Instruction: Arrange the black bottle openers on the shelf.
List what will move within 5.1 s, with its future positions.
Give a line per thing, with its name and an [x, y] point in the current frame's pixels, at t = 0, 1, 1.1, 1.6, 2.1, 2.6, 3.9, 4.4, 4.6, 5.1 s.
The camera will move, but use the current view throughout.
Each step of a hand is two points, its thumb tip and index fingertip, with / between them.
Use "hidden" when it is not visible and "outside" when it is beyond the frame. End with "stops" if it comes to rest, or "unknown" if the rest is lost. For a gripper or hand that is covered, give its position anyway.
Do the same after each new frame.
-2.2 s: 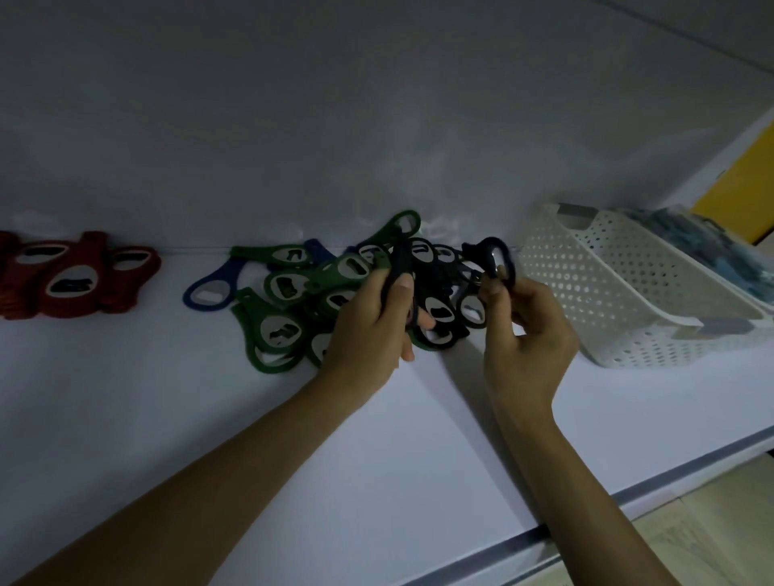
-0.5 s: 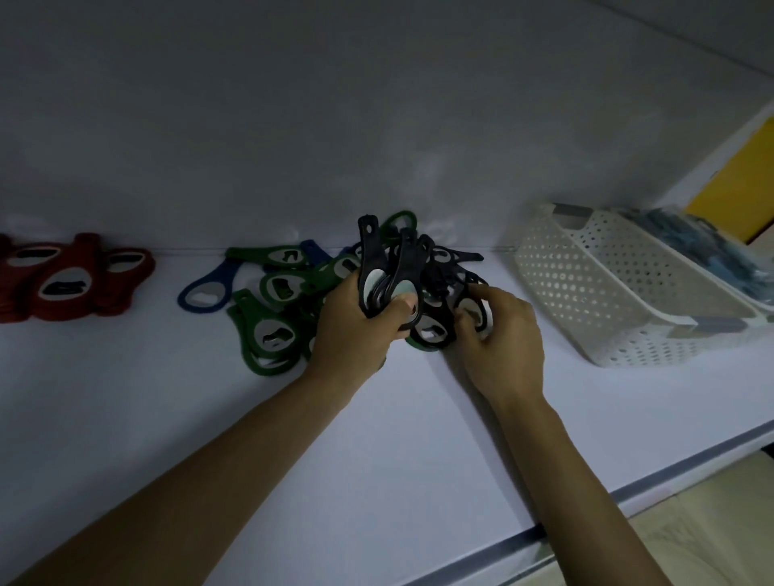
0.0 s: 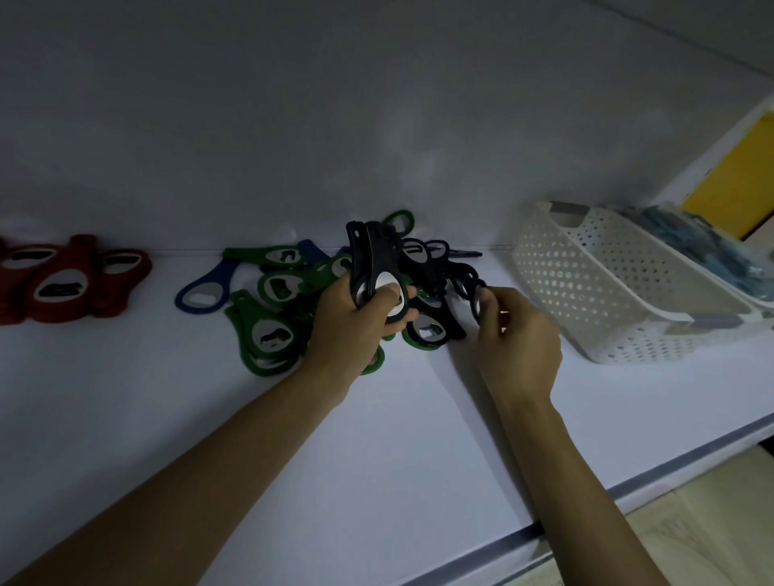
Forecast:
stack of black bottle openers: [379, 273] [383, 275] [381, 275] [386, 280] [389, 271] [388, 271] [449, 339] [436, 327] [335, 312] outside
black bottle opener: [472, 294] [472, 291] [468, 298] [398, 292] hidden hidden hidden hidden hidden hidden
black bottle opener: hidden hidden hidden hidden [460, 300] [465, 275] hidden hidden hidden hidden
left hand: [397, 287]/[406, 277] [382, 267]/[407, 273] [380, 267]/[405, 273] [374, 256]/[408, 262] [411, 296]/[415, 281] [413, 283]/[415, 279] [461, 371]/[441, 318] [441, 344]/[429, 304] [365, 351]/[331, 286] outside
right hand: [492, 288]/[479, 292] [497, 286]/[488, 284] [489, 289]/[477, 280] [423, 299]/[423, 283] [461, 311]/[466, 306] [482, 296]/[493, 279] [426, 306]/[415, 287] [418, 287]/[393, 286] [341, 225]/[312, 244] outside

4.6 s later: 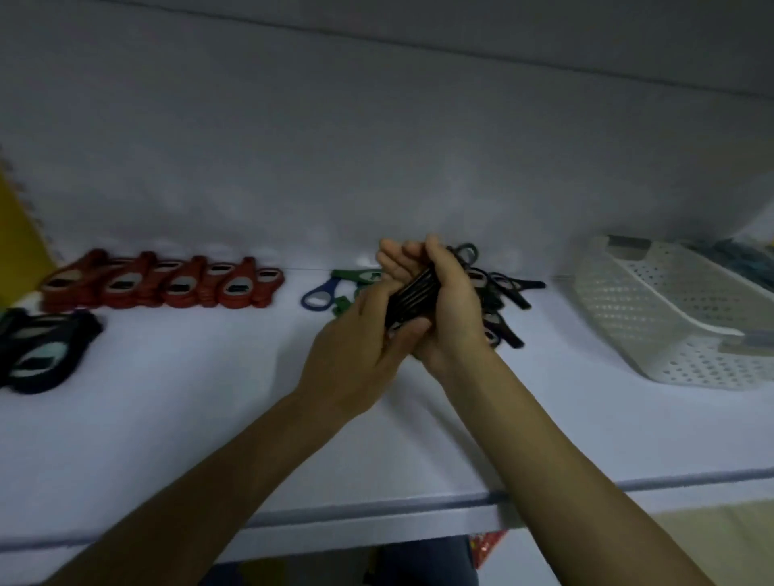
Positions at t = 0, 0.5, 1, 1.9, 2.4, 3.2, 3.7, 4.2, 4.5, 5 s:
stack of black bottle openers: [412, 297] [127, 320] [141, 318] [143, 337] [139, 319] [81, 357] [102, 347] [108, 344] stops
left hand: [430, 317]/[410, 283] [123, 352]/[111, 304] [104, 316]/[107, 296] [129, 332]/[143, 335] [73, 369]/[64, 351] [84, 378]/[55, 359] [88, 392]/[78, 355] [83, 392]/[79, 354] [83, 394]/[76, 356] [81, 390]/[74, 358]
right hand: [419, 242]/[400, 252] [126, 263]/[100, 288] [143, 261]/[111, 277] [121, 317]/[119, 303] [120, 331]/[115, 300] [96, 373]/[80, 345] [129, 338]/[149, 357] [141, 343]/[150, 336] [141, 350]/[126, 316] [142, 348]/[133, 327]

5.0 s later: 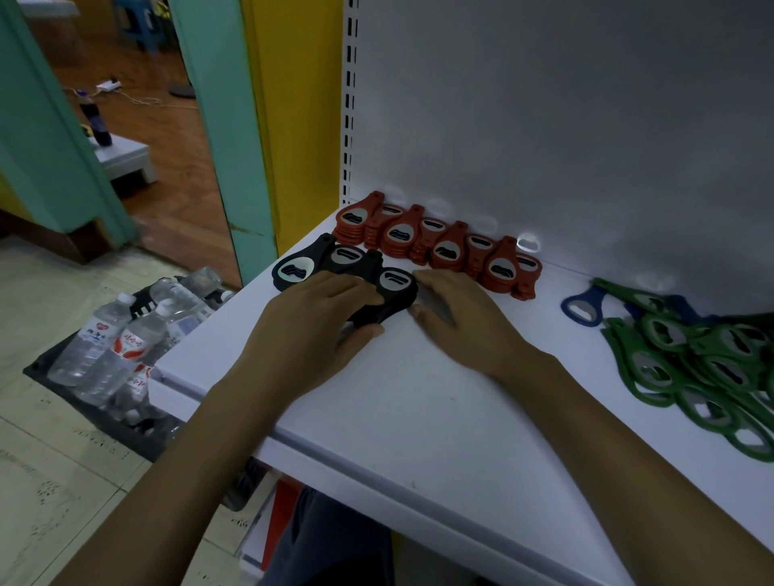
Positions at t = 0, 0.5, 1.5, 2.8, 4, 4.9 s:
left hand: [373, 331]/[373, 300] [388, 322]/[372, 293] [352, 295]/[348, 290] outside [767, 385]/outside outside
right hand: [413, 306]/[406, 281] [413, 305]/[409, 272] [349, 234]/[340, 238] outside outside outside

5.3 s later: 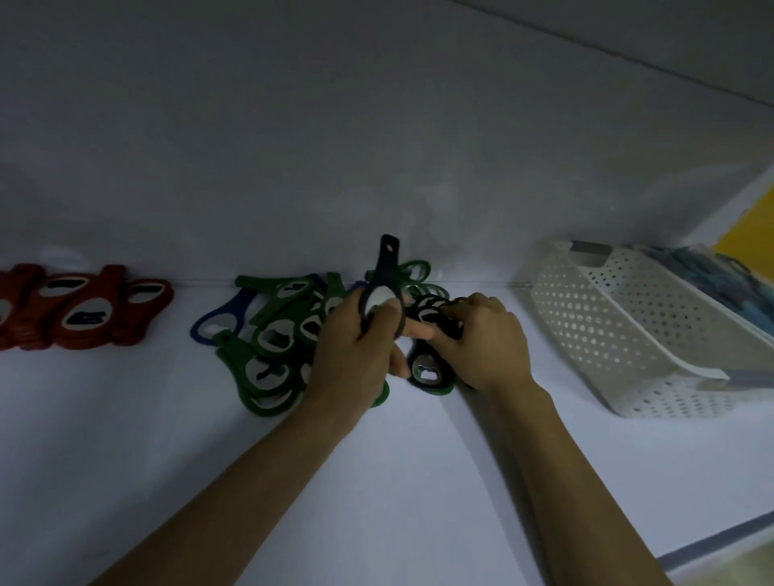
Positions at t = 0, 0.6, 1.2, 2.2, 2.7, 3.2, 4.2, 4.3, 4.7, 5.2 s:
stack of black bottle openers: [383, 290] [384, 321] [373, 318] [368, 320] [374, 324] [370, 326] [416, 318] [420, 322] [435, 318] [428, 335]
black bottle opener: hidden hidden [450, 319] [396, 311] [394, 324] hidden hidden hidden hidden hidden
left hand: [389, 301]/[404, 312] [370, 287]/[410, 314] [387, 317]/[400, 315] [384, 310]/[395, 303] [388, 314]/[398, 307] [355, 298]/[395, 316] [424, 341]/[429, 301] [421, 344]/[421, 300] [438, 356]/[420, 319] [437, 361]/[430, 337]
right hand: [425, 319]/[444, 323] [440, 295]/[429, 281] [435, 323]/[453, 320] [423, 313]/[402, 296] [412, 308]/[420, 339] [433, 305]/[437, 316] [386, 319]/[395, 280] [385, 314]/[389, 274] [428, 279]/[421, 253] [410, 284]/[411, 321]

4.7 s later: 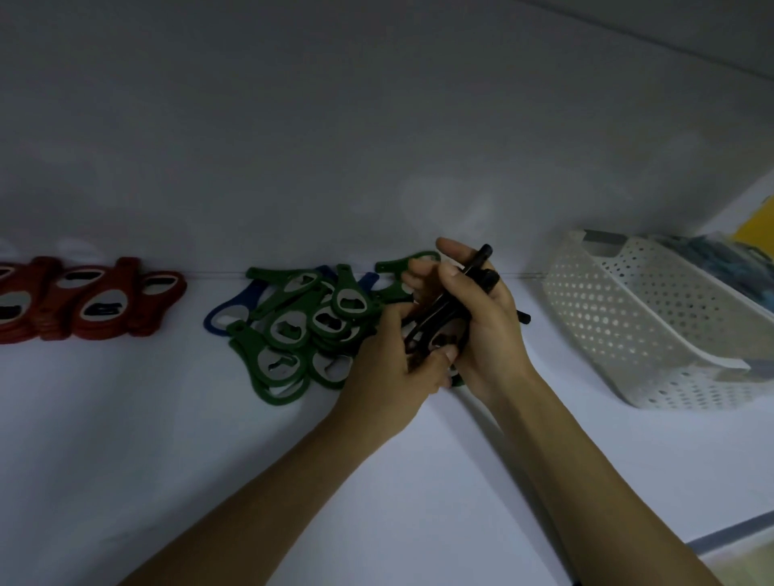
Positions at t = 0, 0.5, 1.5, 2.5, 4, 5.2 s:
stack of black bottle openers: [447, 308] [441, 325] [391, 300] [437, 324] outside outside
left hand: [451, 346]/[432, 309] [450, 351]/[443, 327] [398, 293]/[420, 294] [442, 347]/[431, 293] outside outside
right hand: [441, 269]/[434, 242] [423, 274]/[425, 311] [427, 334]/[447, 334] [411, 289]/[394, 290] outside outside

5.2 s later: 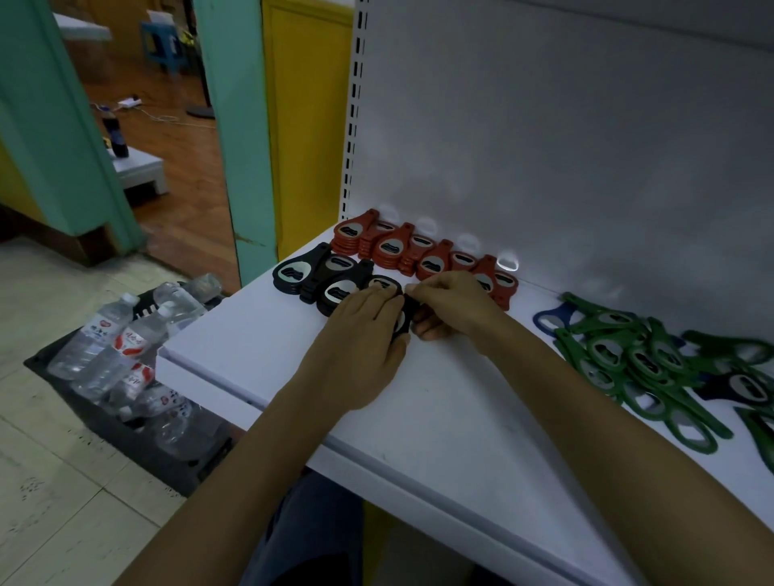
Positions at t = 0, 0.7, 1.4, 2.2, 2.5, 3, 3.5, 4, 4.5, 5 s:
bunch of black bottle openers: [738, 388] [738, 388] outside [714, 348] [713, 346] [722, 349] [739, 358] [731, 357] [766, 385] [729, 364]
black bottle opener: hidden hidden hidden [759, 409] outside hidden hidden hidden hidden hidden
left hand: [403, 330]/[401, 293] [753, 444]/[771, 409] outside [743, 354]/[746, 347] [743, 354]/[748, 346] [766, 364]/[754, 357] [765, 370]/[771, 367] [765, 370]/[759, 361] outside [772, 392]/[749, 350]
right hand: [409, 287]/[407, 300] outside outside [741, 398]/[746, 396] outside outside outside outside outside outside

